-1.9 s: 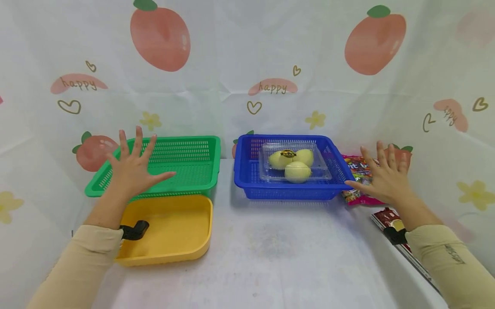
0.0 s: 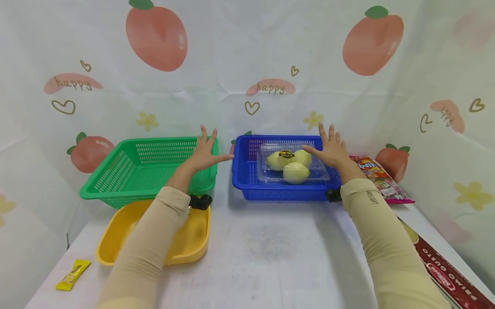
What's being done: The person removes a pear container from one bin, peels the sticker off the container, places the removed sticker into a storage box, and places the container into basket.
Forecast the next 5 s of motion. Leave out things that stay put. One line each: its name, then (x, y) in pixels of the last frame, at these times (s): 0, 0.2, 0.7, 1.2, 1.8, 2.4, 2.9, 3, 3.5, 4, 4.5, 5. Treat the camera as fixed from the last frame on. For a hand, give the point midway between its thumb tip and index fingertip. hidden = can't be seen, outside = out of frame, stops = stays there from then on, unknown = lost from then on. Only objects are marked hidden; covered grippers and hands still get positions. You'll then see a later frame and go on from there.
clear plastic container of pears: (292, 164) (292, 164) (292, 164) (292, 164) (292, 164) (292, 164) (292, 164) (292, 164) (291, 164) (287, 163) (285, 163) (280, 165)
left hand: (220, 142) (225, 139) (235, 142) (241, 149) (242, 157) (237, 159) stops
right hand: (311, 134) (309, 134) (306, 137) (306, 134) (308, 140) (306, 152) (306, 154) (307, 154) (306, 154) (306, 156) (304, 158) (301, 158)

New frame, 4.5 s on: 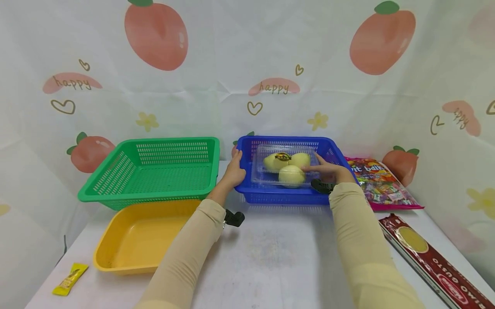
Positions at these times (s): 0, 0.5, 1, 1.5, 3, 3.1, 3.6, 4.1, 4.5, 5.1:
right hand: (308, 160) (304, 160) (303, 159) (303, 158) (307, 152) (308, 152) (310, 149) (316, 146) (320, 145) (325, 146)

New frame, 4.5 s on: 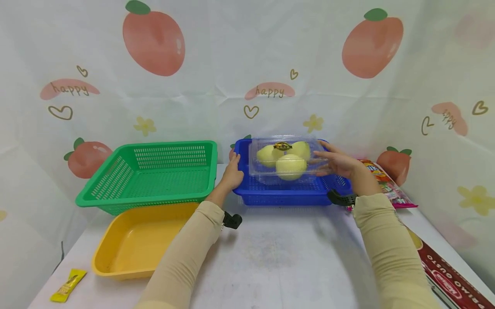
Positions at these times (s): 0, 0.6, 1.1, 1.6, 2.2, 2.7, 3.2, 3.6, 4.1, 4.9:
clear plastic container of pears: (286, 160) (288, 159) (290, 161) (287, 169) (278, 184) (277, 201) (280, 218) (277, 228) (275, 238) (274, 243)
left hand: (236, 163) (238, 147) (256, 151) (255, 166) (244, 190) (242, 212) (243, 236) (243, 252) (242, 263) (241, 267)
right hand: (316, 146) (320, 147) (322, 150) (320, 159) (319, 175) (321, 195) (316, 219) (314, 235) (310, 248) (304, 258)

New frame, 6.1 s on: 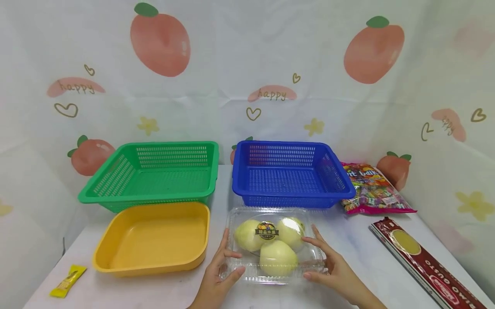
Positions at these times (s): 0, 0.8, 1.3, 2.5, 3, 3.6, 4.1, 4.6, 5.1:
right hand: (303, 257) (311, 243) (316, 227) (272, 213) (261, 216) (255, 221) (258, 224) stops

